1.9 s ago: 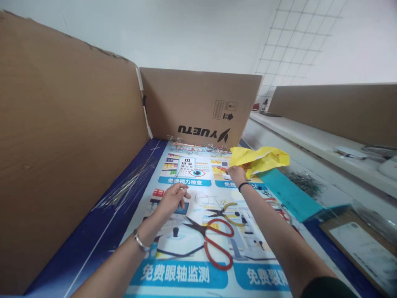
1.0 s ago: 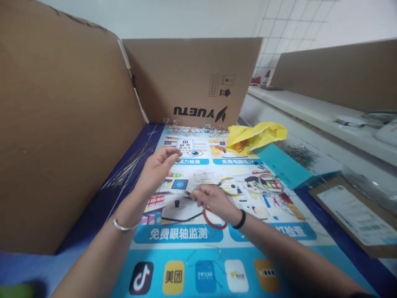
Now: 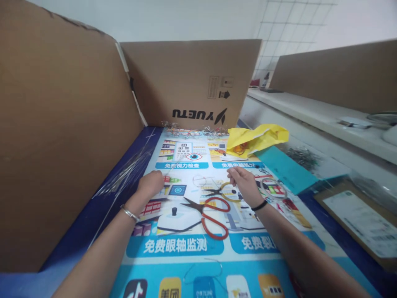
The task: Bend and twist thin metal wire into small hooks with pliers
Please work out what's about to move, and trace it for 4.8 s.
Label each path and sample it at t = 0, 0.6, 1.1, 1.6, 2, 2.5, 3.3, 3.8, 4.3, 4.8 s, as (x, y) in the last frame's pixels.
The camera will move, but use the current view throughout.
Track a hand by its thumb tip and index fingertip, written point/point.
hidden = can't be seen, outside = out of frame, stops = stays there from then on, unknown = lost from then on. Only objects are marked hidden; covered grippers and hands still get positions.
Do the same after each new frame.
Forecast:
yellow-handled pliers: (222, 193) (222, 193) (222, 193) (222, 193) (222, 193) (222, 193) (222, 193) (225, 191) (232, 191) (232, 193)
short bent metal wire: (227, 175) (220, 179) (201, 196) (196, 185) (193, 182) (198, 174) (188, 163) (190, 165) hidden hidden
left hand: (161, 178)/(160, 179) (160, 174)/(159, 175) (206, 190)/(206, 193) (189, 181)/(191, 181) (187, 187)/(188, 189) (190, 178)/(193, 180) (191, 168)/(188, 163) (192, 169)/(188, 166) (184, 172)/(187, 170) (182, 172)/(188, 172)
right hand: (231, 169)/(227, 173) (221, 177)/(221, 178) (202, 199)/(205, 207) (205, 199)/(202, 205) (209, 200)/(209, 205) (223, 184)/(221, 185) (251, 181)/(251, 184) (231, 202)/(221, 188) (239, 199)/(232, 195) (243, 201)/(231, 195)

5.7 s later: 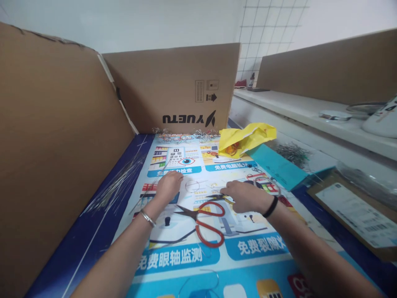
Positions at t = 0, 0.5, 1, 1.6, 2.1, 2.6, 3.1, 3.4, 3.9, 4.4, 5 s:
yellow-handled pliers: (222, 197) (228, 198) (213, 183) (210, 185) (209, 186) (210, 185) (210, 184) (210, 185) (210, 187) (209, 190) (207, 198)
short bent metal wire: hidden hidden (190, 174) (191, 175) (192, 176) (195, 180) (196, 181) (195, 182) (195, 186) (195, 189) (191, 192)
left hand: (181, 179)/(183, 180) (172, 180)/(175, 179) (185, 175)/(187, 172) (184, 173)/(183, 173) (188, 174)/(185, 174) (190, 175)/(187, 176) (192, 177)/(190, 177) (193, 178)/(192, 178) (195, 182)/(192, 182) (195, 184)/(191, 186) (192, 190)/(192, 190)
right hand: (237, 204)/(224, 197) (232, 190)/(229, 199) (225, 190)/(208, 187) (213, 194)/(209, 183) (212, 191)/(207, 185) (213, 189)/(208, 181) (214, 188)/(208, 181) (215, 188)/(208, 181) (219, 189)/(209, 184) (217, 192)/(208, 187) (211, 201)/(203, 198)

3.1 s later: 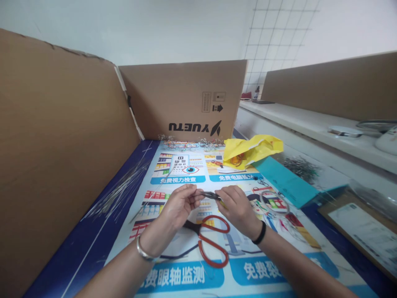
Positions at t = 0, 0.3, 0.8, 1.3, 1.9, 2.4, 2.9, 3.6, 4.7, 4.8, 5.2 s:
yellow-handled pliers: (216, 197) (216, 197) (216, 200) (215, 202) (213, 211) (216, 208) (241, 203) (244, 214) (245, 223) stops
short bent metal wire: (202, 193) (201, 193) (201, 198) (200, 200) (196, 203) (195, 197) hidden hidden hidden hidden hidden
left hand: (198, 188)/(196, 188) (199, 189)/(197, 189) (201, 193)/(198, 193) (201, 195)/(197, 197) (198, 202)/(197, 201) (193, 195)/(193, 195) (179, 188)/(179, 191) stops
right hand: (220, 201)/(214, 193) (221, 201)/(213, 193) (225, 203)/(215, 196) (223, 205)/(213, 200) (216, 215)/(208, 210) (216, 212)/(210, 205) (241, 207)/(242, 206) (247, 223)/(246, 216) (220, 198)/(220, 200) (224, 195)/(225, 197) (263, 189)/(264, 193)

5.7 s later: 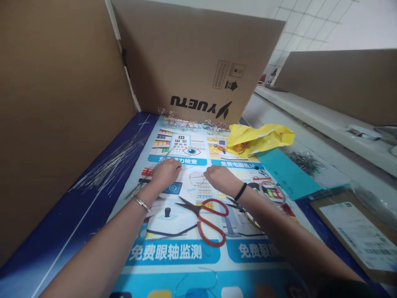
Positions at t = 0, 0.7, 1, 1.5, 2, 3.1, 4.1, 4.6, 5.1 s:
short bent metal wire: hidden hidden hidden (190, 203) (182, 225) (190, 228) (169, 214) (174, 209) (175, 212)
left hand: (179, 168)/(180, 169) (179, 168)/(180, 169) (179, 168)/(181, 169) (182, 197)/(183, 197) (163, 238)/(166, 241) (192, 241)/(190, 239) (179, 221)/(174, 225) (179, 219)/(177, 219) (180, 225)/(179, 223)
right hand: (210, 177)/(210, 180) (214, 172)/(212, 173) (221, 174)/(217, 173) (219, 218)/(218, 222) (214, 241)/(214, 245) (195, 239)/(195, 241) (192, 259)/(181, 263) (231, 192)/(227, 193) (205, 204)/(202, 203)

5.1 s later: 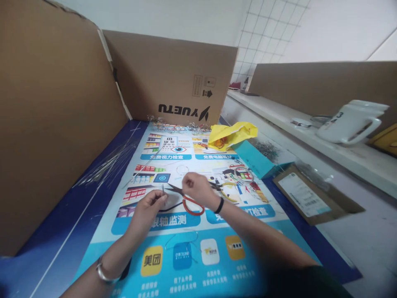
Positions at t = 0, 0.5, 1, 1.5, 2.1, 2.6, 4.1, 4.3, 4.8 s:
red-handled scissors: (187, 198) (187, 198) (184, 198) (187, 196) (183, 192) (211, 164) (224, 167) (235, 170) (219, 171)
short bent metal wire: (163, 190) (170, 197) (168, 194) (168, 194) (162, 190) (160, 188) (164, 188) stops
left hand: (167, 197)/(167, 198) (170, 203)/(170, 206) (168, 201)/(168, 204) (170, 201)/(173, 202) (167, 197)/(169, 196) (166, 195)/(167, 196) (168, 197)/(170, 198) stops
right hand: (187, 185)/(186, 185) (176, 205)/(173, 208) (187, 198)/(186, 194) (192, 197)/(186, 193) (187, 196)/(182, 188) (214, 169)/(210, 164) (226, 168)/(222, 167) (238, 171)/(233, 172) (222, 171)/(220, 168)

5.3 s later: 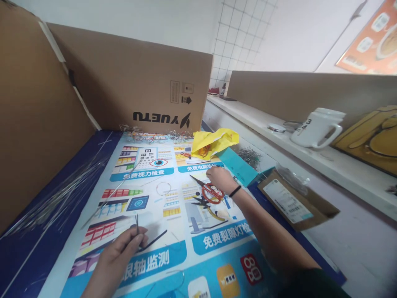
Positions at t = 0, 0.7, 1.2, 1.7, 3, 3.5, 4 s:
right hand: (209, 177)/(209, 180) (208, 172)/(206, 172) (233, 180)/(236, 185) (235, 177)/(235, 182) (242, 189)/(235, 188) (242, 190)/(233, 189) (224, 186)/(222, 187)

